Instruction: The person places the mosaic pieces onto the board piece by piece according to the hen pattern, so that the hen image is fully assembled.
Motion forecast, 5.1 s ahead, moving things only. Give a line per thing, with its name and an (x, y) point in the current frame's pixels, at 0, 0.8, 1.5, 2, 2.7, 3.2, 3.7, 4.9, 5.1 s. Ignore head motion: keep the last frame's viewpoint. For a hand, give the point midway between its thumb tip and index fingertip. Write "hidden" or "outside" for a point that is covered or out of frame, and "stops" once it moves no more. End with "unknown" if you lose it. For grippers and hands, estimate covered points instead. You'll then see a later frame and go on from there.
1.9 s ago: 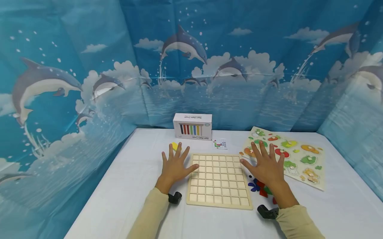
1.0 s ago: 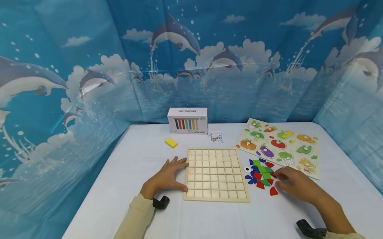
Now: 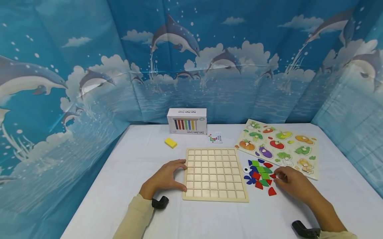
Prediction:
small red triangle piece: (273, 176) (273, 177) (239, 155) (201, 155) (192, 163) stops
right hand: (280, 179) (280, 180) (246, 158) (209, 157) (199, 164) (199, 164) (199, 164) (242, 158) (266, 161)

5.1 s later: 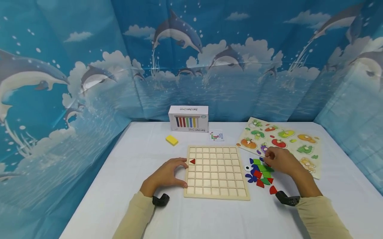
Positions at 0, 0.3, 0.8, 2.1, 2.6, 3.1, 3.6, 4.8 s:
red quarter-circle piece: hidden (269, 162) (270, 163) (269, 165) (269, 165) (269, 162) (244, 151) (200, 155)
right hand: (268, 160) (274, 165) (276, 164) (276, 166) (276, 167) (274, 165) (251, 153) (207, 156)

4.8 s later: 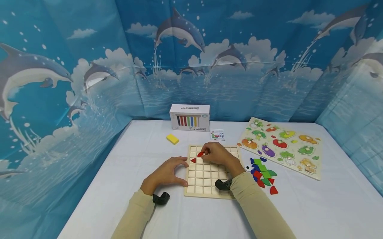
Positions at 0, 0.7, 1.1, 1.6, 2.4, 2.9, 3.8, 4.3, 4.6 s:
white square eye piece: (248, 167) (248, 167) (248, 167) (248, 167) (248, 164) (248, 165) (221, 155) (202, 159) (200, 159)
right hand: (208, 156) (207, 156) (210, 154) (247, 161) (252, 166) (253, 167) (227, 156) (208, 159) (206, 161)

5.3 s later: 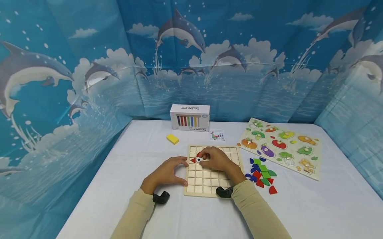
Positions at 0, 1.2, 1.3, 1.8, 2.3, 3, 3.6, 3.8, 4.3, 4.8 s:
light green square piece: (265, 175) (265, 175) (265, 175) (265, 175) (268, 174) (270, 173) (271, 174) (272, 174) (265, 169) (233, 159)
dark green quarter-circle piece: (272, 173) (272, 173) (272, 173) (277, 178) (278, 177) stops
right hand: (205, 161) (258, 169) (265, 172) (277, 181) (276, 177) (276, 175) (278, 176) (278, 177) (271, 172) (240, 160)

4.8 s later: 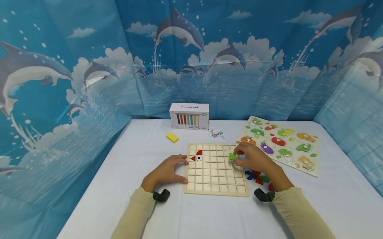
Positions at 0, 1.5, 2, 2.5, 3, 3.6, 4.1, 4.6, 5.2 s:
light green square piece: (233, 157) (199, 164) stops
light green square piece: (262, 165) (262, 165) (262, 165) (262, 165) (262, 165) (263, 166) (263, 166) (261, 163) (236, 159)
right hand: (240, 158) (206, 166) (208, 165) (236, 161) (268, 163) (269, 168) (270, 169) (267, 166) (244, 160)

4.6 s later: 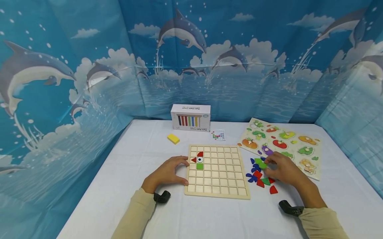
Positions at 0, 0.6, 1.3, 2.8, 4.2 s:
light green square piece: (263, 165) (237, 161) (202, 170) stops
right hand: (269, 168) (245, 163) (210, 172) (219, 173) (274, 181)

